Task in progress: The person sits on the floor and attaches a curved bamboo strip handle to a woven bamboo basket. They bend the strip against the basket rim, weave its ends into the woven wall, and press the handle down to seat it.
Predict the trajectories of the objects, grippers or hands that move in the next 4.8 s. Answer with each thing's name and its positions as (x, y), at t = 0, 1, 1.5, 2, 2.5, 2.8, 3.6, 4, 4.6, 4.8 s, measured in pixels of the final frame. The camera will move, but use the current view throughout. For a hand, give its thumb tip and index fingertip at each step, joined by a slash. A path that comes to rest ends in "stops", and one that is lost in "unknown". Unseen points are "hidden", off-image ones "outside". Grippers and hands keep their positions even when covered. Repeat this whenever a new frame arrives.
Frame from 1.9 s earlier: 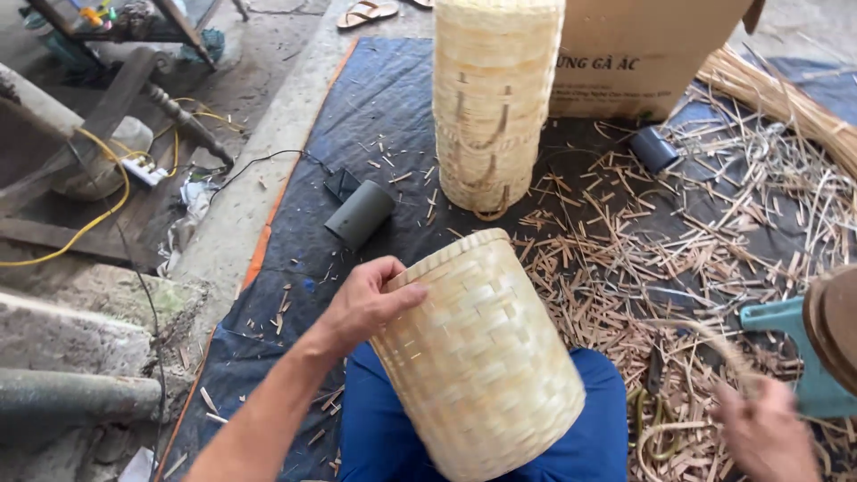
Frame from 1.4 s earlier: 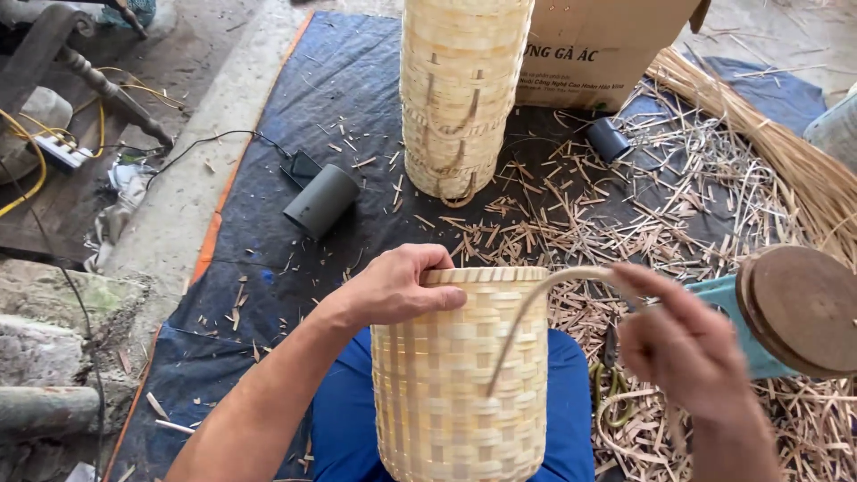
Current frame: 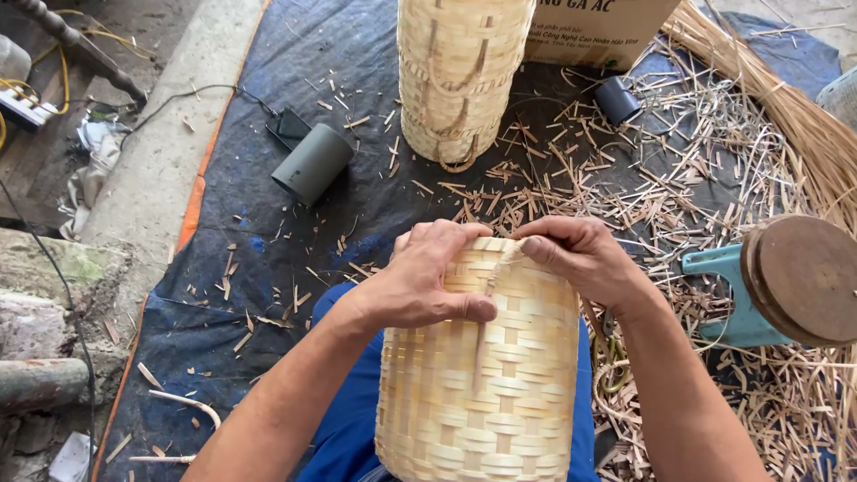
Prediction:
left hand: (493, 319)/(489, 232) (508, 361)/(506, 325) (534, 364)/(530, 325) (542, 368)/(533, 329) (541, 371)/(529, 327) (547, 393)/(525, 341) (537, 401)/(510, 349) (539, 392)/(507, 340) (489, 233)/(489, 223) (488, 230)/(492, 216)
right hand: (526, 245)/(514, 244) (603, 232)/(581, 234) (631, 248)/(608, 243) (643, 234)/(633, 236) (620, 243)/(619, 236) (603, 247)/(597, 248) (601, 247)/(598, 246) (583, 256)/(577, 258) (585, 301)/(546, 237) (580, 281)/(542, 233)

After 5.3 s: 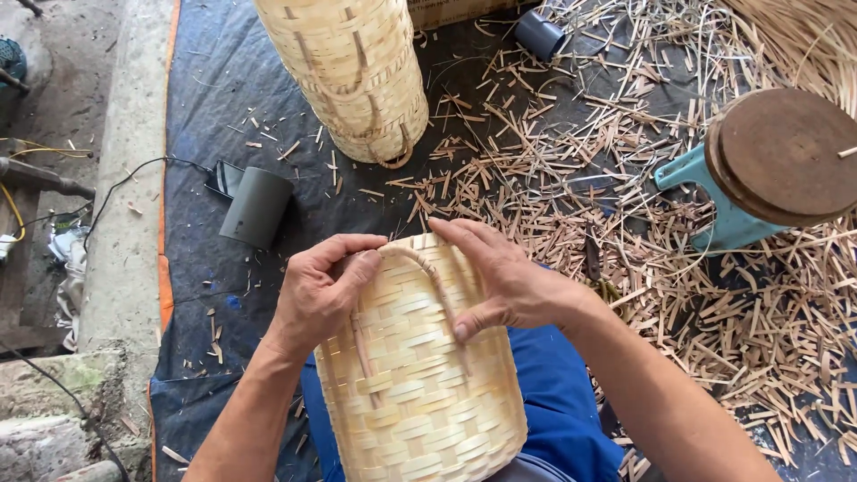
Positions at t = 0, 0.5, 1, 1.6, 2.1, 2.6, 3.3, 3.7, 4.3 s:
left hand: (374, 258)/(383, 246) (381, 261)/(389, 249) (352, 249)/(399, 255) (338, 258)/(389, 261) (369, 245)/(411, 245) (396, 242)/(421, 237) (398, 244)/(409, 237) (364, 363)/(366, 327) (378, 393)/(373, 369)
right hand: (460, 347)/(436, 223) (460, 348)/(439, 230) (412, 272)/(423, 270) (387, 273)/(389, 256) (415, 271)/(419, 257) (420, 279)/(434, 276) (431, 283)/(445, 277) (510, 289)/(497, 246) (454, 320)/(447, 272)

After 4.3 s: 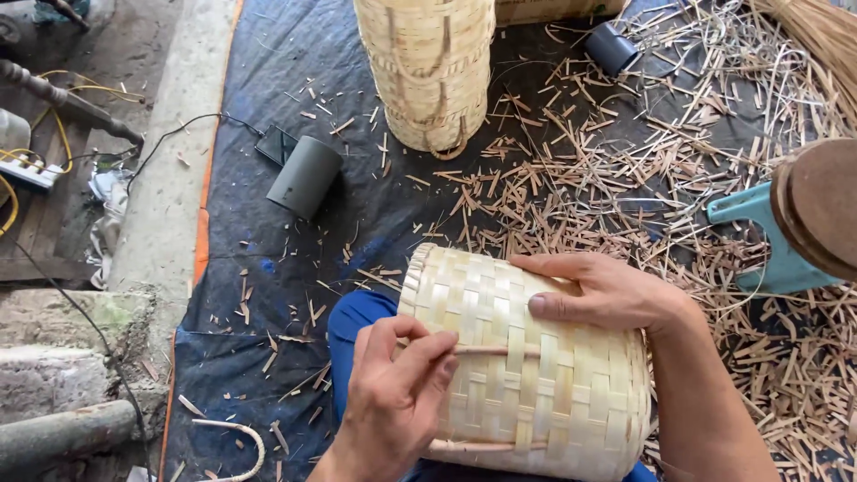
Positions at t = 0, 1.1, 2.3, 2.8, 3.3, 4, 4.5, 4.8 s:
left hand: (449, 361)/(447, 337) (464, 440)/(444, 404) (414, 395)/(398, 335) unknown
right hand: (527, 305)/(514, 259) (515, 275)/(498, 257) (550, 252)/(528, 237) (521, 285)/(501, 256) (581, 319)/(574, 304) (639, 310)/(655, 320) (584, 363)/(555, 284) (539, 390)/(536, 296)

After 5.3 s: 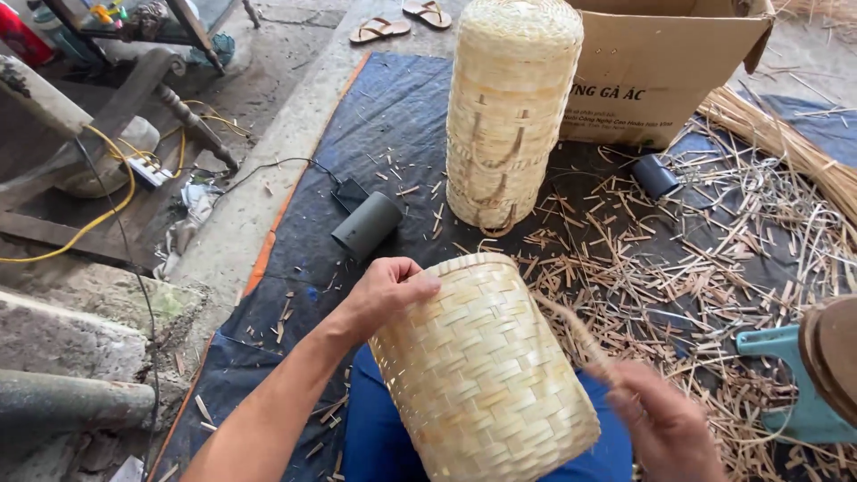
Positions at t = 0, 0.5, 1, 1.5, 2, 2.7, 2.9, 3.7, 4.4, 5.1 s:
left hand: (434, 284)/(429, 293) (527, 313)/(520, 309) (528, 355)/(514, 297) (534, 363)/(521, 304) (547, 419)/(544, 376) (571, 444)/(557, 387) (556, 468)/(554, 397) (520, 439)/(555, 416) (562, 425)/(551, 380) (583, 439)/(559, 390)
right hand: (615, 394)/(605, 370) (603, 278)/(585, 274) (563, 297)/(553, 293) (564, 306)/(555, 302) (618, 301)/(600, 298) (683, 299)/(659, 303) (661, 319)/(640, 313) (622, 311)/(612, 302) (660, 303)/(645, 312) (683, 289)/(675, 298)

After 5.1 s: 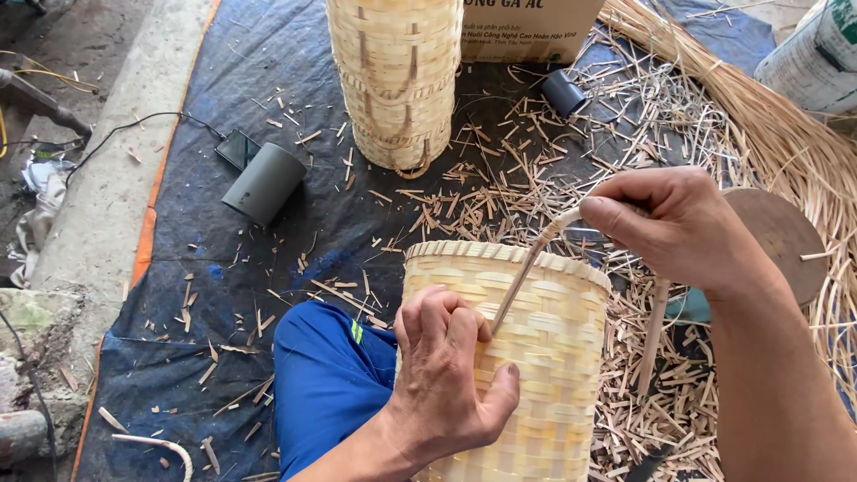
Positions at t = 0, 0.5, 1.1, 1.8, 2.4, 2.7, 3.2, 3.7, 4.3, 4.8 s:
left hand: (510, 374)/(481, 332) (511, 376)/(486, 332) (509, 373)/(483, 326) (509, 415)/(474, 360) (513, 416)/(481, 366) (515, 415)/(484, 363) (503, 281)/(476, 214) (446, 217)/(458, 228) (434, 205)/(475, 238) (430, 221)/(485, 245)
right hand: (590, 207)/(584, 218) (569, 217)/(572, 227) (535, 271)/(552, 259) (539, 233)/(537, 230) (541, 237)/(541, 234) (529, 240)/(525, 236) (502, 249)/(506, 249) (525, 302)/(494, 231) (491, 253)/(508, 248) (495, 250)/(516, 258)

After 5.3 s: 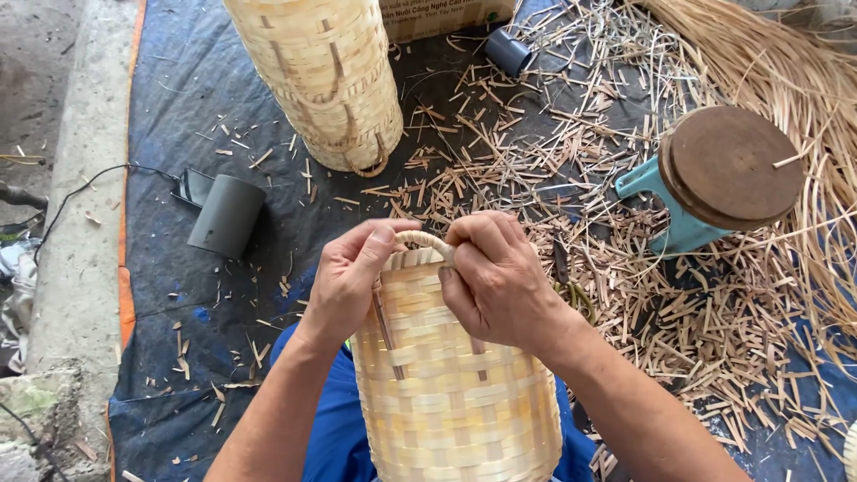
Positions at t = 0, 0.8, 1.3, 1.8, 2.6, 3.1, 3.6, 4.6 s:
left hand: (387, 230)/(416, 233) (411, 218)/(426, 234) (498, 391)/(470, 359) (507, 390)/(473, 356) (419, 315)/(401, 249) (416, 345)/(395, 254) (386, 408)/(387, 389) (389, 357)/(387, 348)
right hand: (448, 267)/(456, 268) (443, 237)/(462, 244) (421, 225)/(443, 232) (427, 228)/(449, 239) (446, 243)/(438, 231) (407, 279)/(396, 277) (522, 274)/(501, 229) (498, 351)/(473, 294)

